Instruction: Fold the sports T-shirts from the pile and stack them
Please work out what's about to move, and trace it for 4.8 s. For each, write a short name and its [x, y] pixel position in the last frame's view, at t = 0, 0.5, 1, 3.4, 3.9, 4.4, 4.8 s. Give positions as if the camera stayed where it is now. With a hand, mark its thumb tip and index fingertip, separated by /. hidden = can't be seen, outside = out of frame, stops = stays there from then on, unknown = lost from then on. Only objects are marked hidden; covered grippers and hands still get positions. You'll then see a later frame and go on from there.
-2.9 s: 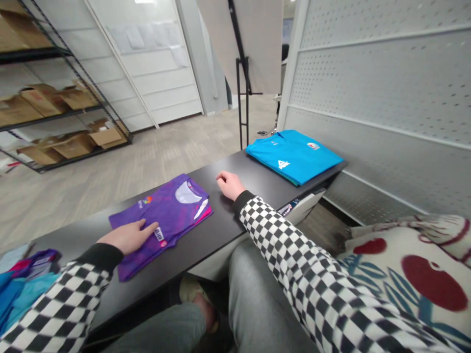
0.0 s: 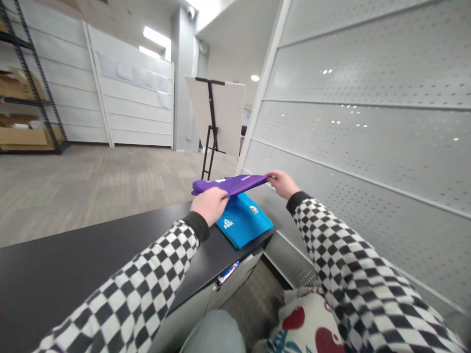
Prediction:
purple sports T-shirt: [232, 184] [234, 215] [236, 220] stops
blue Dalian Marathon T-shirt: hidden hidden hidden [42, 300] [91, 294] [72, 294] [56, 308]
left hand: [227, 198]/[226, 201] [236, 243]/[238, 244] [220, 253]/[223, 251] outside [15, 341]/[27, 322] outside outside
right hand: [266, 179]/[263, 179] [272, 223]/[267, 223] [266, 246]/[259, 231] unknown

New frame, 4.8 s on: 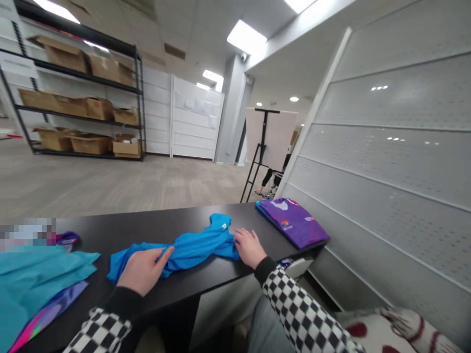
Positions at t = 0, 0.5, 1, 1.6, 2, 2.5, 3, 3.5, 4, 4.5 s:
left hand: [168, 249]/[159, 267] [148, 250]/[144, 238] [149, 255]/[148, 246] [151, 253]/[150, 247] [159, 251]/[157, 244] [162, 247]/[156, 234] [166, 258]/[166, 243] [153, 279]/[157, 261] [152, 275]/[154, 263] [154, 276]/[152, 257]
right hand: [235, 245]/[231, 245] [247, 237]/[243, 230] [238, 240]/[238, 235] stops

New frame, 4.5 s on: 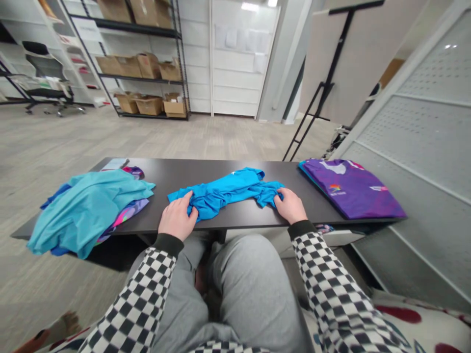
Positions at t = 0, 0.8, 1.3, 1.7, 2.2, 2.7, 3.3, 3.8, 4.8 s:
blue Dalian Marathon T-shirt: [224, 191] [219, 195] [222, 195] [229, 200] [244, 211] [244, 207] [235, 206] [234, 206] [233, 203]
left hand: [193, 206]/[192, 193] [181, 212]/[179, 200] [187, 218]/[188, 208] [211, 237]/[216, 234] [247, 193]/[249, 192] [254, 183]/[252, 182] [229, 163]/[224, 165] [230, 178]/[229, 173] unknown
right hand: [276, 195]/[275, 192] [275, 194]/[275, 186] [271, 197]/[269, 191] [273, 197]/[269, 193] [275, 197]/[270, 195] [274, 196]/[271, 193] [269, 197]/[271, 191] [269, 197]/[270, 191] [256, 193]/[252, 186]

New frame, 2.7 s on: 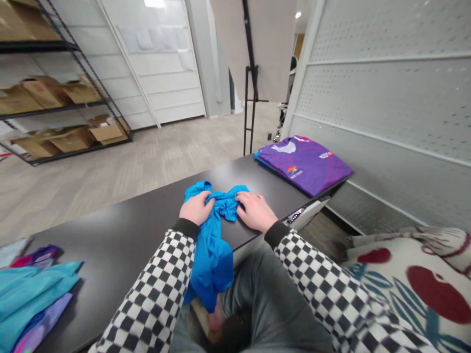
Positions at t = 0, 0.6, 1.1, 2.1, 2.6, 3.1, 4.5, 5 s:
blue Dalian Marathon T-shirt: [212, 230] [202, 234] [202, 233] [199, 231] [192, 239] [202, 241] [187, 235] [198, 246]
left hand: [214, 198]/[213, 196] [174, 188]/[170, 192] [185, 204]/[181, 198] unknown
right hand: [238, 204]/[235, 201] [234, 207]/[235, 197] [234, 206]/[235, 198] [219, 208]/[213, 202] [217, 205]/[214, 207] [208, 212]/[209, 208] [222, 201]/[218, 200] [218, 197]/[220, 206]

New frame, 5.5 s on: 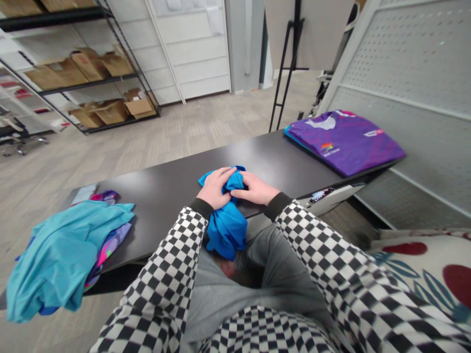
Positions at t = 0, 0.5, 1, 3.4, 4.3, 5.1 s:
blue Dalian Marathon T-shirt: [225, 214] [225, 204] [232, 200] [224, 195] [221, 199] [222, 201]
left hand: [229, 193]/[236, 171] [206, 173]/[199, 173] [206, 187]/[199, 184] unknown
right hand: [232, 191]/[233, 187] [244, 175]/[241, 173] [257, 159]/[256, 161] [266, 179]/[275, 143] [246, 190]/[251, 174] [246, 190]/[251, 174]

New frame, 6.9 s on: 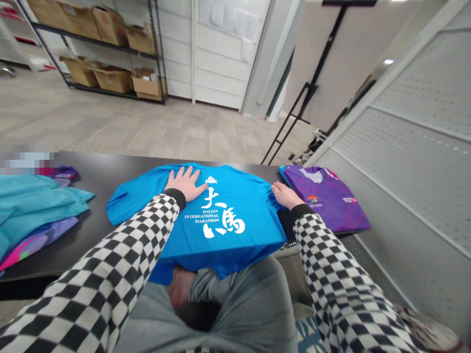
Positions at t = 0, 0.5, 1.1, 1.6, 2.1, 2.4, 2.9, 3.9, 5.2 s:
right hand: [270, 185]/[270, 183] [274, 184]/[269, 182] [257, 178]/[255, 175] [221, 176]/[226, 167] [222, 175]/[227, 167] [227, 174]/[227, 168] stops

